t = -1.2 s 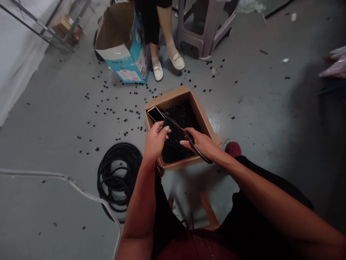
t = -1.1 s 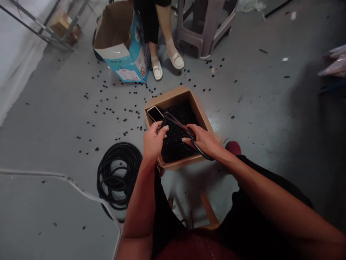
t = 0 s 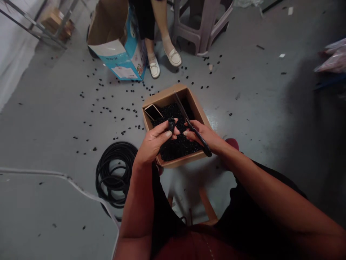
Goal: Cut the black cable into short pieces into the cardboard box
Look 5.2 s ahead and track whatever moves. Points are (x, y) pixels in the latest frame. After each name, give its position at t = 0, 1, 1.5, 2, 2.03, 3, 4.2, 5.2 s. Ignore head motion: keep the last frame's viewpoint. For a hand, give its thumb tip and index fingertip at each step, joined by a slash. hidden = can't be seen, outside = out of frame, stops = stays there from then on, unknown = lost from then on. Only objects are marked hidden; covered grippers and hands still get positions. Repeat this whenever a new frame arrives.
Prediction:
large black scissors: (191, 126) (190, 127) (191, 127) (187, 130) (187, 130) (185, 134) (183, 139) (187, 137)
black cable: (171, 126) (166, 121) (165, 122) (163, 124) (163, 124) (169, 129) (166, 135) (165, 128)
left hand: (172, 131)/(176, 121) (168, 120)/(173, 123) (169, 124)/(171, 117) (168, 124)/(170, 121) (168, 124)/(169, 120) (169, 130)/(174, 133) (168, 139)/(168, 144) (166, 133)/(167, 133)
right hand: (183, 134)/(184, 126) (184, 136)/(184, 128) (184, 134)/(183, 125) (182, 139)/(182, 130) (182, 139)/(182, 130) (181, 145)/(182, 132) (185, 146)/(183, 142) (186, 145)/(184, 143)

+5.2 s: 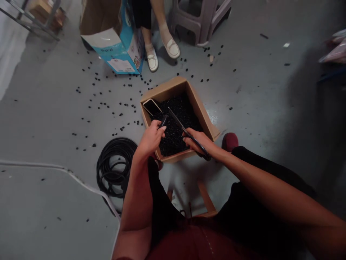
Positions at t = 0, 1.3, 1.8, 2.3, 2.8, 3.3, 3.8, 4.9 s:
large black scissors: (185, 131) (185, 130) (185, 130) (186, 129) (182, 138) (183, 138) (189, 123) (188, 125)
black cable: (163, 122) (168, 119) (167, 120) (163, 124) (162, 131) (160, 131) (159, 114) (163, 114)
left hand: (164, 127)/(165, 127) (169, 122)/(169, 130) (167, 124)/(169, 127) (162, 129)/(162, 136) (159, 135)/(159, 140) (158, 136)/(158, 139) (158, 122)/(160, 120) (163, 121)/(167, 117)
right hand: (185, 140)/(182, 138) (179, 143)/(180, 131) (184, 137)/(182, 133) (187, 136)/(184, 134) (183, 144)/(182, 145) (183, 143)/(183, 145) (183, 130)/(185, 129) (183, 134)/(183, 129)

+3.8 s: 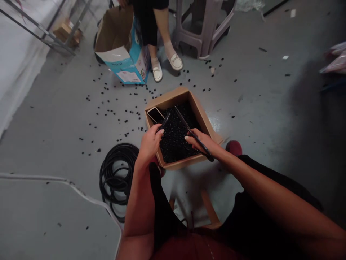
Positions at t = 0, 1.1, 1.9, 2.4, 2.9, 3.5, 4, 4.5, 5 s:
large black scissors: (191, 132) (190, 134) (190, 139) (189, 139) (188, 141) (185, 150) (186, 150) (186, 150) (191, 139)
black cable: (163, 123) (167, 124) (168, 129) (170, 131) (169, 134) (167, 140) (168, 141) (168, 142) (165, 127)
left hand: (162, 130)/(165, 128) (167, 129)/(171, 126) (169, 133)/(172, 126) (170, 134)/(173, 130) (169, 136)/(171, 136) (167, 142)/(167, 148) (169, 144)/(168, 149) (169, 144)/(168, 148) (169, 132)/(168, 125)
right hand: (186, 138)/(188, 137) (185, 143)/(186, 137) (185, 148)/(186, 140) (187, 145)/(188, 142) (190, 148)/(189, 145) (186, 156)/(183, 156) (186, 156)/(185, 154) (186, 155)/(186, 156) (185, 143)/(187, 145)

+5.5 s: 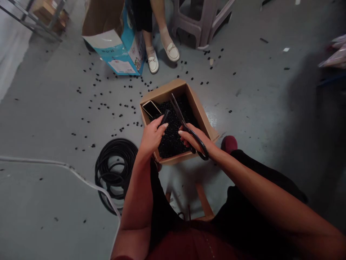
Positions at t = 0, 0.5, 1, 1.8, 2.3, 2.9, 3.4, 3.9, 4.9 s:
large black scissors: (187, 129) (186, 128) (186, 129) (187, 129) (189, 128) (187, 133) (184, 141) (187, 146) (200, 127)
black cable: (164, 118) (161, 114) (159, 109) (167, 113) (169, 116) (170, 120) (170, 129) (172, 134) (181, 128)
left hand: (166, 124)/(168, 117) (161, 118)/(163, 115) (159, 110)/(165, 112) (167, 113)/(171, 115) (170, 118)/(173, 115) (170, 122)/(173, 122) (170, 129)/(171, 135) (172, 133)/(172, 139) (181, 134)/(182, 125)
right hand: (179, 133)/(180, 132) (180, 137)/(183, 127) (179, 141)/(181, 127) (180, 140)/(183, 127) (182, 139)/(184, 128) (186, 140)/(184, 138) (185, 146)/(183, 146) (187, 151)/(184, 151) (189, 133)/(193, 130)

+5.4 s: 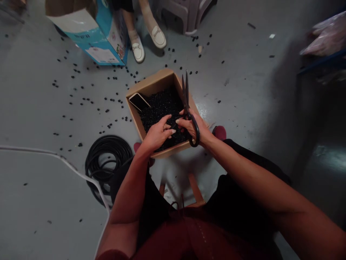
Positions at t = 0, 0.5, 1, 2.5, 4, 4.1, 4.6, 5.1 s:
large black scissors: (188, 113) (192, 106) (189, 109) (179, 125) (175, 126) (175, 127) (174, 132) (176, 132)
black cable: (173, 123) (177, 123) (177, 128) (153, 111) (158, 117) (158, 117) (157, 123) (158, 123)
left hand: (174, 131)/(173, 117) (174, 129)/(176, 133) (183, 133)/(179, 137) (153, 116)/(156, 118) (158, 121)/(157, 120) (158, 121)/(156, 121) (157, 126)/(155, 127) (157, 125)/(157, 125)
right hand: (177, 121)/(180, 115) (181, 120)/(181, 109) (181, 123)/(181, 112) (172, 137)/(177, 129) (172, 133)/(172, 131) (174, 134)/(172, 133) (174, 138)/(173, 137) (173, 136)/(174, 139)

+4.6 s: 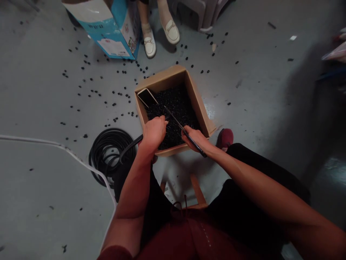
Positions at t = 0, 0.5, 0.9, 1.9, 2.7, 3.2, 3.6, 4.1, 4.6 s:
large black scissors: (184, 130) (186, 130) (195, 118) (191, 123) (191, 126) (190, 126) (190, 126) (188, 127) (185, 131)
black cable: (167, 120) (168, 119) (168, 109) (167, 103) (169, 110) (169, 110) (169, 112) (167, 116) (166, 118)
left hand: (167, 122)/(164, 124) (167, 122)/(166, 122) (166, 114)/(169, 109) (166, 108)/(170, 111) (168, 112)/(170, 121) (169, 112)/(169, 122) (170, 113)/(170, 123) (170, 119)/(172, 119) (167, 121)/(168, 125)
right hand: (183, 136)/(181, 136) (183, 135)/(183, 137) (187, 120)/(190, 126) (183, 133)/(186, 125) (183, 136)/(187, 128) (182, 138)/(185, 126) (183, 136)/(185, 126) (188, 133)/(184, 130) (186, 137)/(182, 134)

